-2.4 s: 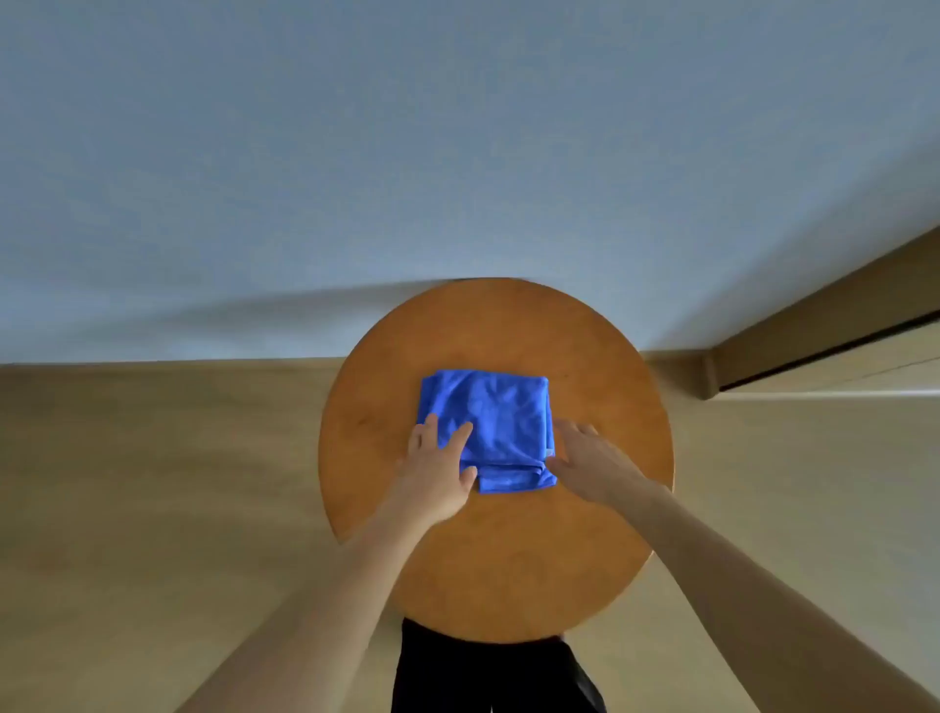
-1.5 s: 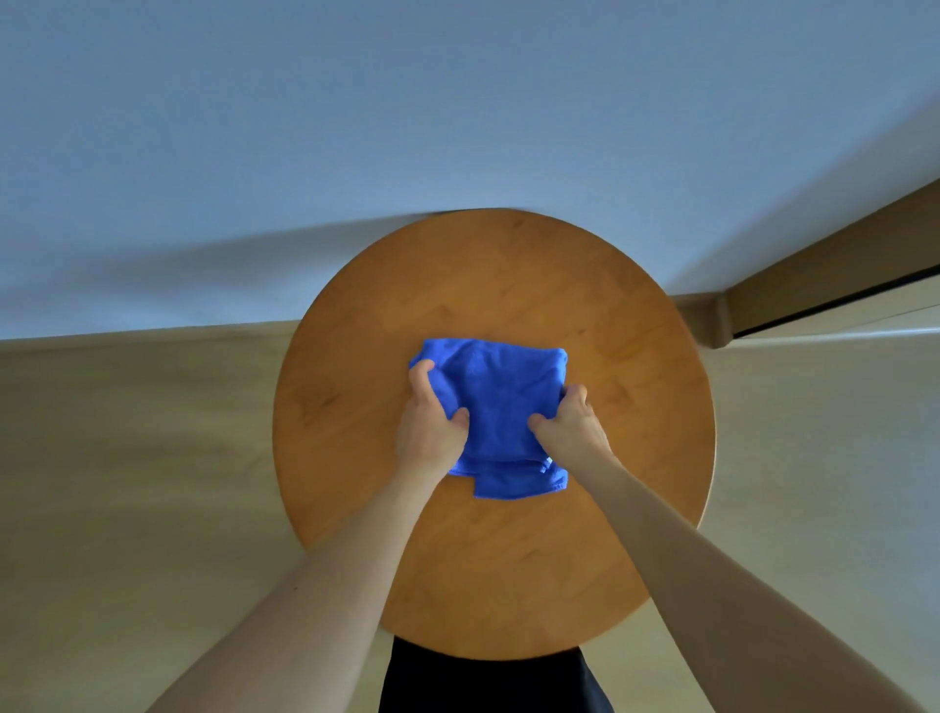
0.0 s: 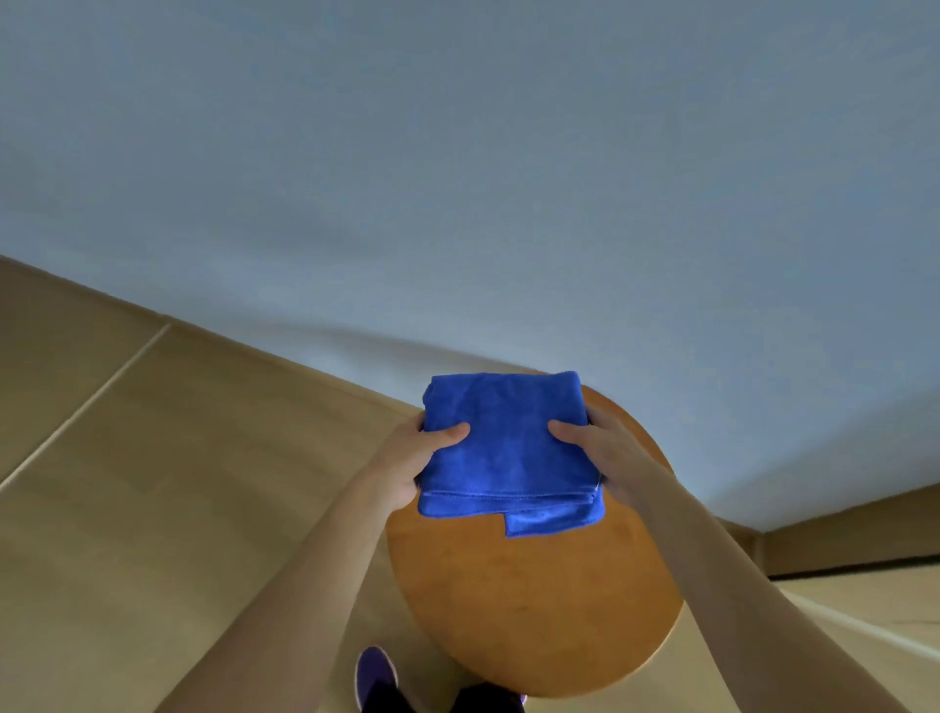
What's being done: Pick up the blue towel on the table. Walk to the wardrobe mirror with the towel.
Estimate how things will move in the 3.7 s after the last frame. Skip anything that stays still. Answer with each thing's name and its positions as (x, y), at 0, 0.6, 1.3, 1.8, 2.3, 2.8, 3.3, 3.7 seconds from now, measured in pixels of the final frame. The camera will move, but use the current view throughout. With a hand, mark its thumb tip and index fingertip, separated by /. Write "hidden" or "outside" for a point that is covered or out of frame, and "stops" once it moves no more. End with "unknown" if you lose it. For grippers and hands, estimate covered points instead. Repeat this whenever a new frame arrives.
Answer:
blue towel: (508, 445) (202, 489) outside outside outside outside outside outside
left hand: (475, 428)/(465, 415) (124, 486)/(125, 467) outside outside outside outside outside outside
right hand: (548, 426)/(547, 409) (229, 448)/(236, 439) outside outside outside outside outside outside

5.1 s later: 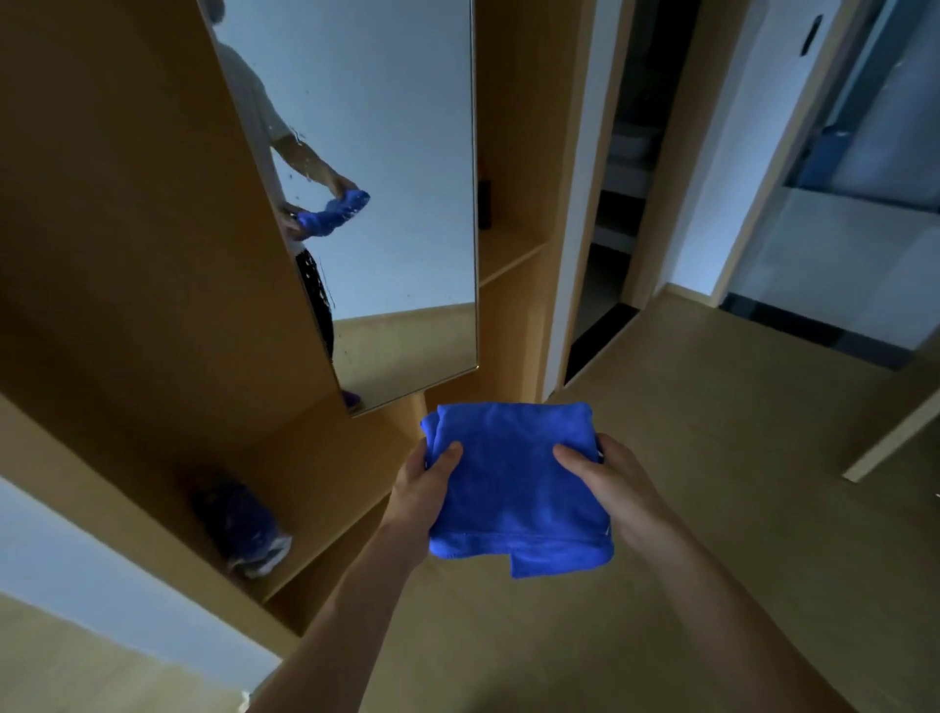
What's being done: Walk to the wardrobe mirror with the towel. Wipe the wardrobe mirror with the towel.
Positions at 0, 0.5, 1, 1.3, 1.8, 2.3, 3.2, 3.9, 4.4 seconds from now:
blue towel: (515, 484) (501, 381) (453, 318) (446, 292) (479, 238) (485, 214) (455, 199) (470, 175) (471, 175)
left hand: (461, 442)/(468, 435) (454, 351)/(461, 350) (398, 293)/(410, 291) (396, 284)/(402, 277) (428, 233)/(426, 229) (427, 193)/(429, 200) (400, 157)/(426, 152) (402, 120)/(423, 142) (440, 120)/(427, 136)
right hand: (554, 448)/(557, 458) (524, 347)/(530, 354) (480, 293)/(477, 291) (471, 265)/(467, 267) (497, 196)/(483, 211) (500, 169)/(484, 174) (451, 148)/(432, 160) (457, 129)/(438, 114) (456, 133)/(436, 128)

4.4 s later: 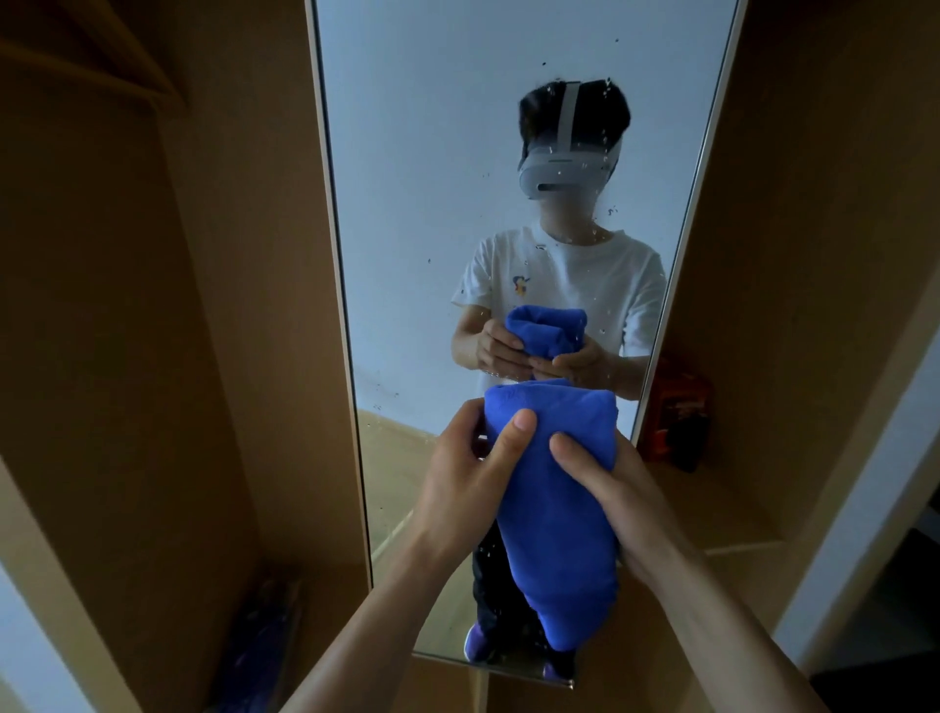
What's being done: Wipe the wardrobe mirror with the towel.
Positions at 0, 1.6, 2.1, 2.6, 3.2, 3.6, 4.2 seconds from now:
blue towel: (558, 503) (625, 352) (640, 278) (665, 154) outside outside outside
left hand: (526, 409)/(525, 409) (408, 286)/(323, 232) (407, 297)/(313, 233) (445, 69)/(293, 9) (360, 42)/outside (335, 69)/outside outside
right hand: (547, 435)/(540, 404) (608, 343)/(613, 328) unknown

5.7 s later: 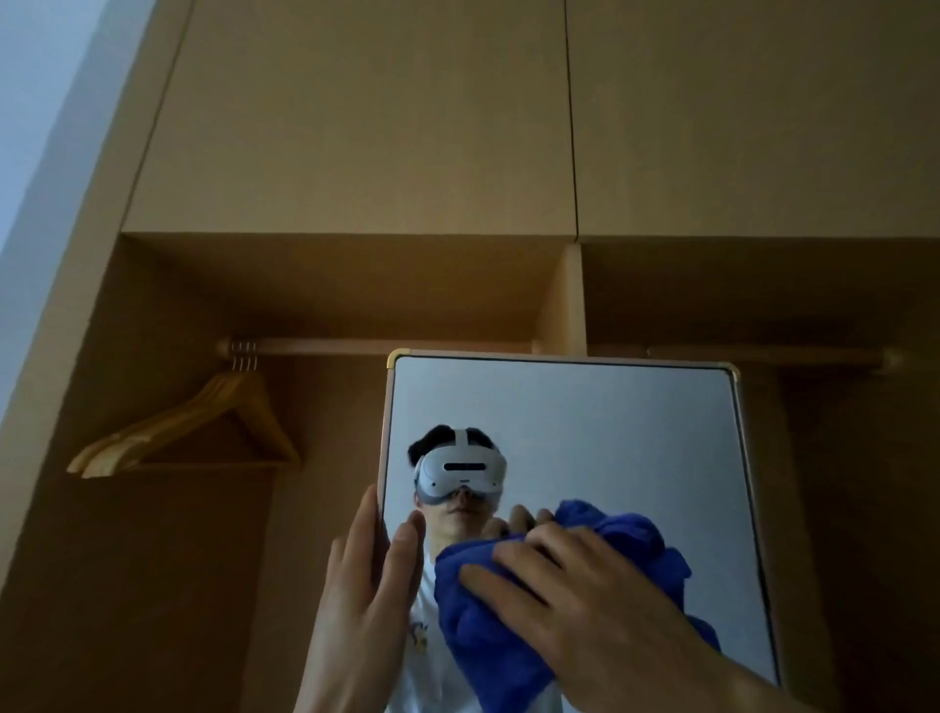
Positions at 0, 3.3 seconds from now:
blue towel: (532, 610) (647, 440)
left hand: (417, 511)/(381, 475) (471, 543)/(395, 488)
right hand: (521, 619)/(471, 582) (636, 474)/(609, 416)

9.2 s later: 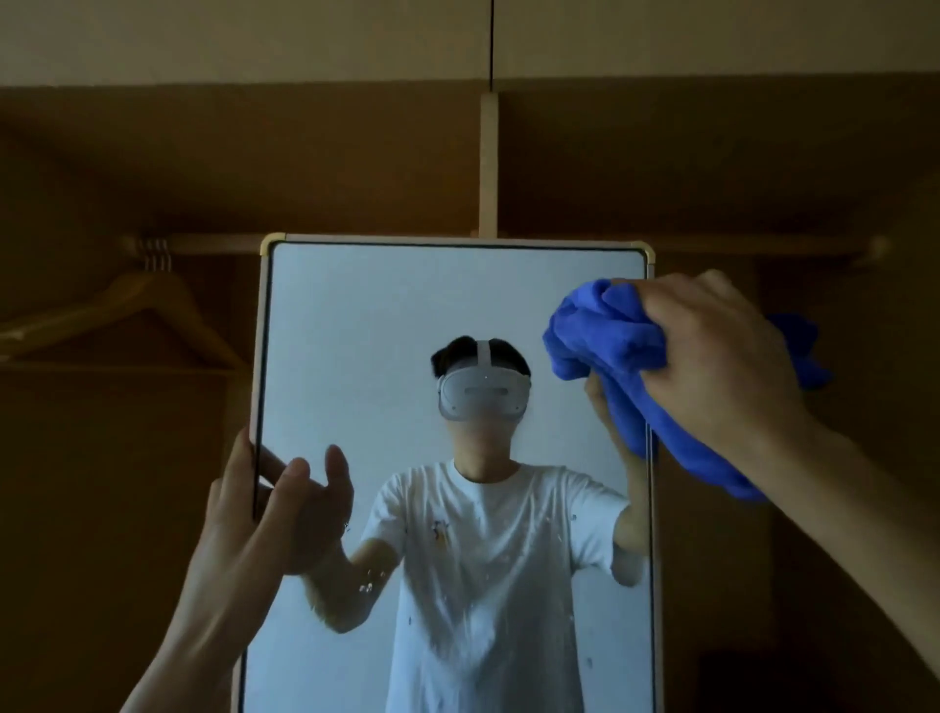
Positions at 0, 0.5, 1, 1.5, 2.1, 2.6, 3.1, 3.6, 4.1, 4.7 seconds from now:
blue towel: hidden (640, 545) (609, 587) (625, 557) (616, 554) (604, 568) (531, 696) outside (522, 702) (509, 712)

